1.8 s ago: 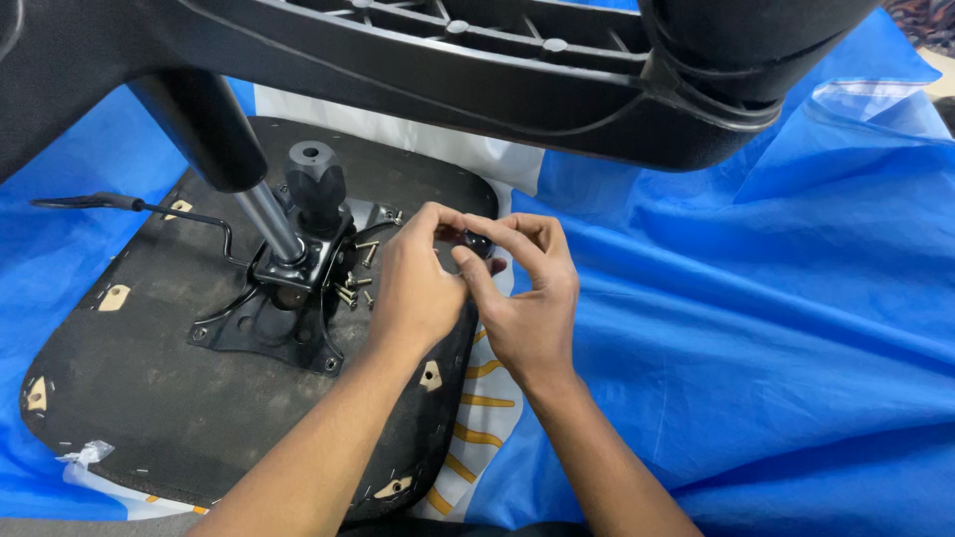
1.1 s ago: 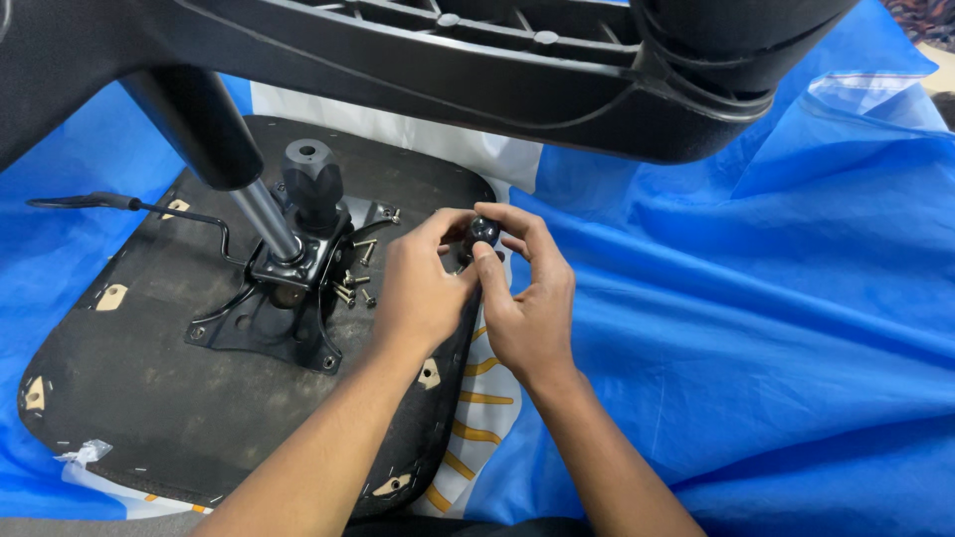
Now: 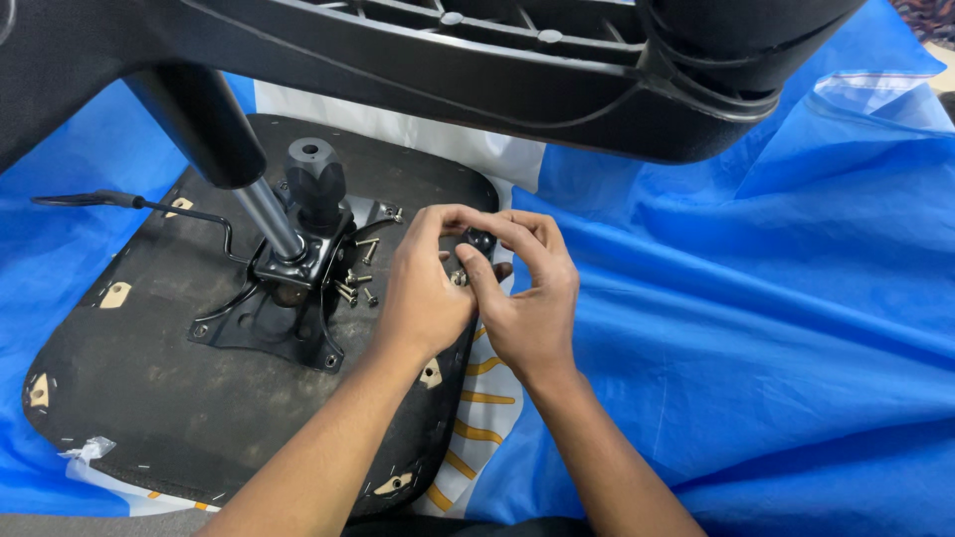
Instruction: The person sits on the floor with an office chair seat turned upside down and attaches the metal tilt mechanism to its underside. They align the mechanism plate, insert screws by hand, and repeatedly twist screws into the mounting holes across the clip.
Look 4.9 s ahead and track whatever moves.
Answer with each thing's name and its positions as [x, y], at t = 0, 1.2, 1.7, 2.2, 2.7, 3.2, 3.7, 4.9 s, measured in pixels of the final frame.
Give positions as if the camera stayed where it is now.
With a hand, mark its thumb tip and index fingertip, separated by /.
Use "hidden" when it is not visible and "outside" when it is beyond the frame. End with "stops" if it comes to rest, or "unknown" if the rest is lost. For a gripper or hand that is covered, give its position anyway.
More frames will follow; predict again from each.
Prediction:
black-handled screwdriver: [477, 243] [484, 235] [490, 234] [487, 233] [444, 210] [423, 234] [399, 251] [322, 334]
small metal screw: [458, 277] [458, 277] [458, 277] [458, 277] [458, 277] [457, 272] [449, 267] [358, 336]
left hand: [501, 262]/[470, 213] [501, 259]/[484, 212] [496, 255]/[496, 210] [488, 256]/[475, 223] [463, 218]/[441, 180] [442, 239]/[424, 211] [421, 247]/[399, 229] [324, 312]/[302, 299]
right hand: [465, 252]/[472, 212] [480, 249]/[494, 203] [487, 245]/[500, 203] [494, 243]/[491, 200] [533, 246]/[521, 222] [450, 283]/[467, 273] [446, 270]/[453, 271] [374, 313]/[372, 319]

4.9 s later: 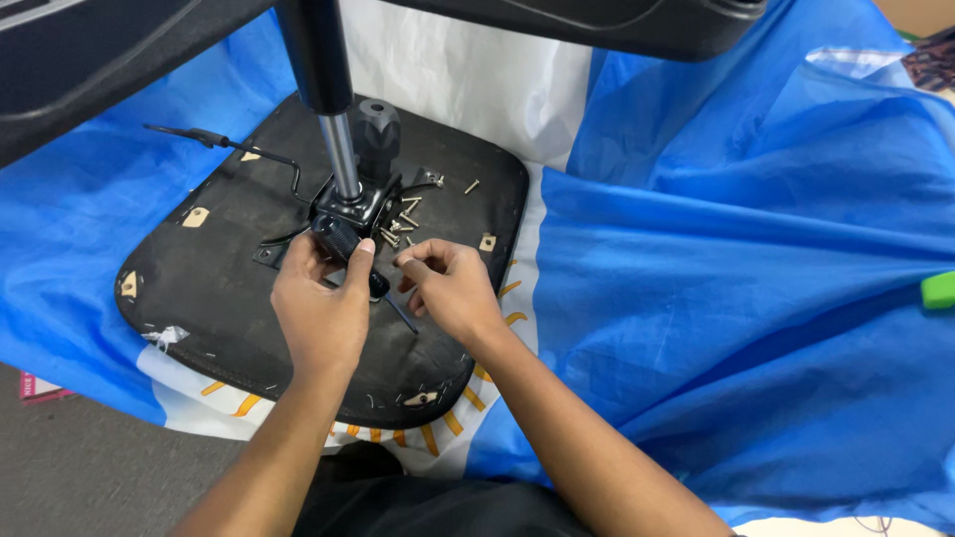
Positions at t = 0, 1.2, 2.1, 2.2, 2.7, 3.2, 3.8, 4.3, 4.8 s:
black-handled screwdriver: [361, 265] [247, 270] [298, 285] [301, 285] [311, 276] [311, 278] [317, 276] [333, 272] [333, 268]
left hand: [367, 245]/[347, 235] [241, 296]/[224, 245] [305, 315]/[285, 282] [308, 314]/[290, 282] [305, 307]/[298, 280] [300, 302]/[286, 284] [300, 286]/[316, 302] [321, 291]/[325, 279] [324, 295]/[326, 283]
right hand: [402, 259]/[397, 266] [283, 244]/[254, 253] [301, 263]/[299, 275] [299, 261]/[299, 272] [292, 264]/[327, 275] [310, 297]/[331, 278] [304, 292]/[334, 271] [340, 278]/[341, 280] [321, 284]/[337, 289]

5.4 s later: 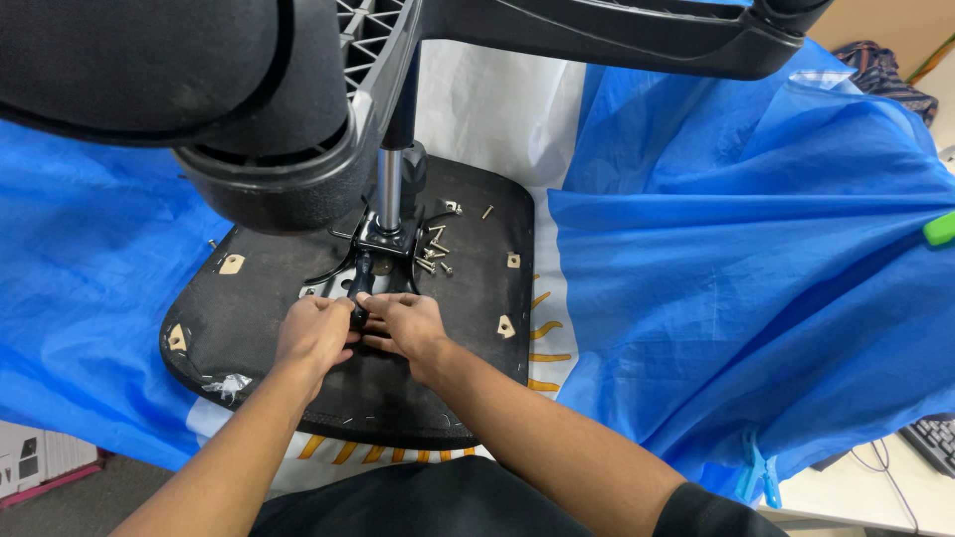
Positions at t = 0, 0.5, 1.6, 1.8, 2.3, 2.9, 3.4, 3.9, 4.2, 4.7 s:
left hand: [347, 302]/[346, 312] [360, 300]/[343, 305] [345, 297]/[345, 297] [365, 300]/[354, 313] [376, 305]/[356, 312] [370, 306]/[369, 322] [377, 299]/[360, 308] [352, 312]/[330, 303] [355, 312]/[331, 312] [347, 313]/[338, 314]
right hand: [362, 298]/[368, 306] [371, 299]/[369, 304] [371, 295]/[369, 303] [382, 293]/[370, 297] [384, 298]/[372, 296] [378, 304]/[377, 300] [373, 289]/[362, 307] [376, 302]/[366, 305] [366, 305]/[364, 305] [372, 300]/[368, 300]

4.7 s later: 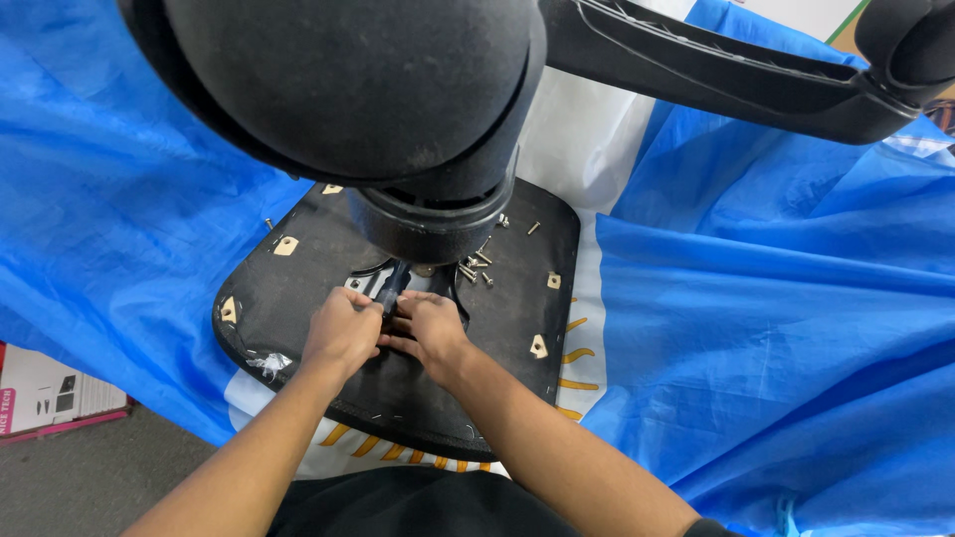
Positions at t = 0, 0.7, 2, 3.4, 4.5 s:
left hand: [379, 306]/[368, 305] [390, 322]/[368, 302] [400, 331]/[376, 294] [366, 308]/[360, 305] [371, 307]/[356, 309]
right hand: [403, 297]/[398, 295] [391, 297]/[395, 309] [394, 287]/[395, 304] [392, 289]/[375, 295] [387, 290]/[378, 296]

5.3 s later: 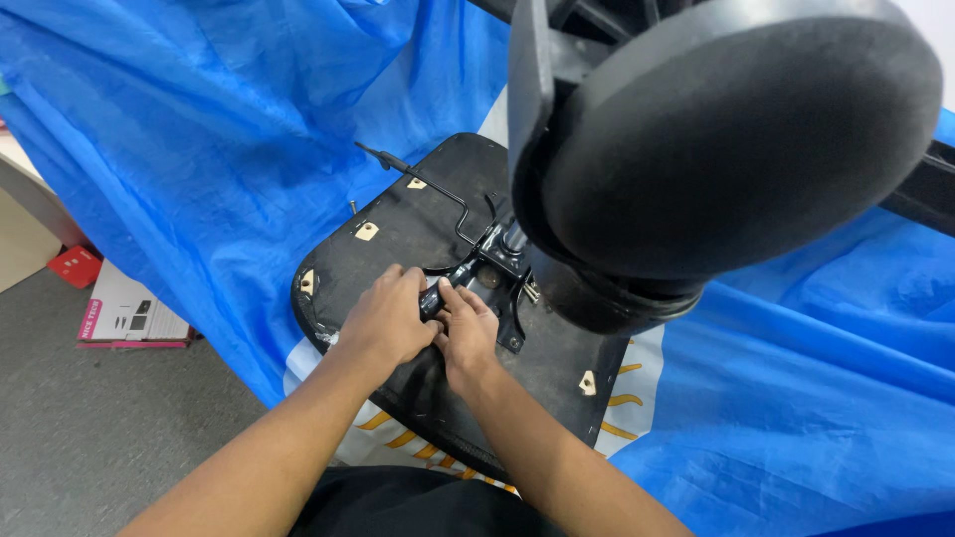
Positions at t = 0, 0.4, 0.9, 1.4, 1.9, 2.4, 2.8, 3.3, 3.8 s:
black-handled screwdriver: [442, 294] [444, 286] [443, 288] [427, 307] [418, 303] [420, 298] [422, 308] [427, 295] [435, 282]
left hand: [435, 328]/[418, 289] [431, 314]/[419, 287] [426, 317]/[417, 280] [438, 330]/[419, 288] [430, 328]/[412, 284] [430, 305]/[413, 297] [436, 310]/[417, 307] [437, 315]/[414, 281] [434, 305]/[408, 290]
right hand: [444, 284]/[439, 289] [457, 289]/[441, 291] [436, 281]/[427, 292] [436, 289]/[425, 306] [428, 290]/[421, 300] [444, 291]/[428, 286] [443, 281]/[428, 285] [440, 283]/[428, 288] [431, 282]/[425, 280]

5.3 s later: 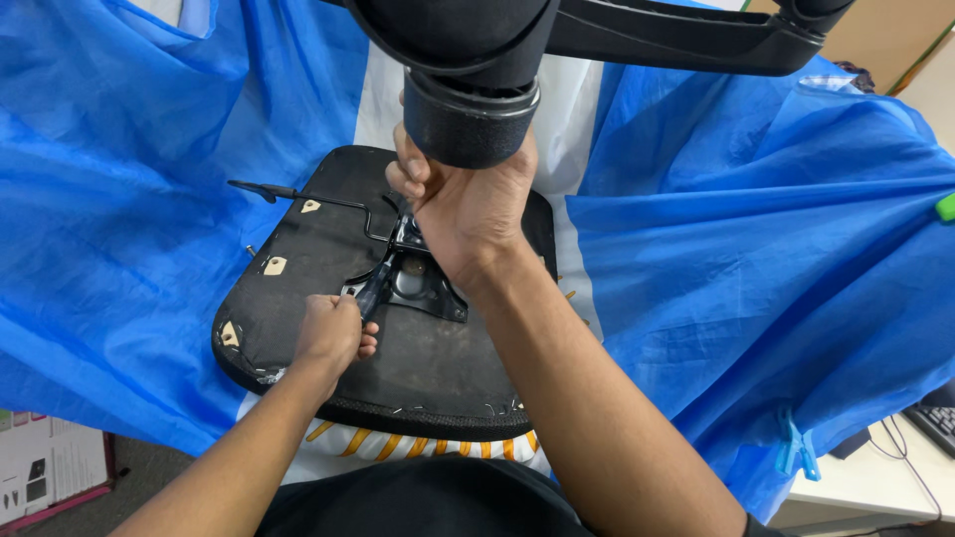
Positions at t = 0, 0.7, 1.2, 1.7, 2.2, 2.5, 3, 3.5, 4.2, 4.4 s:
black wheeled chair base: [522, 45] outside stops
left hand: [348, 298]/[363, 313] [363, 292]/[364, 314] [362, 288]/[366, 318] [376, 318]/[353, 319] [380, 312]/[354, 299] [376, 312]/[346, 305] [383, 314]/[350, 302] [375, 309]/[345, 293] [373, 306]/[350, 291] [374, 307]/[360, 299]
right hand: [500, 98]/[420, 123] [379, 84]/[284, 116] [381, 287]/[378, 308] [378, 291]/[374, 314] [383, 290]/[370, 308] [362, 286]/[371, 309] [369, 285]/[372, 296] [376, 286]/[369, 291] [378, 292]/[370, 299] [373, 291]/[371, 302]

